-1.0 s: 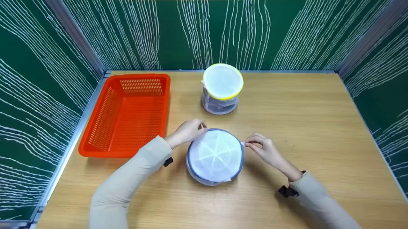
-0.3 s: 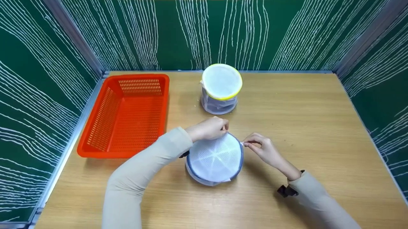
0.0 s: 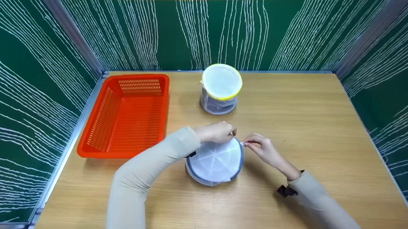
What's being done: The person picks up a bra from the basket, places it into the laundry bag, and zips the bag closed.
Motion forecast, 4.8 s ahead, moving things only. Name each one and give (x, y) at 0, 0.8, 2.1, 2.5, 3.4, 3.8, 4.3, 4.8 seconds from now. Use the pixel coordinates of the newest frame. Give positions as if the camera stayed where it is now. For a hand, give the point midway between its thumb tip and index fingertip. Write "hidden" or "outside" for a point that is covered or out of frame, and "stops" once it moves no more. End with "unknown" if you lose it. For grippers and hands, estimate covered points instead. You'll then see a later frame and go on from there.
white mesh laundry bag with blue rim: (215, 158) (214, 163) (211, 159) (211, 159) (213, 158) (214, 157) (215, 155) (220, 144)
left hand: (241, 135) (238, 141) (215, 132) (210, 132) (202, 136) (197, 143) (199, 142) (204, 132)
right hand: (251, 142) (251, 144) (250, 145) (250, 145) (249, 147) (250, 150) (250, 148) (257, 137)

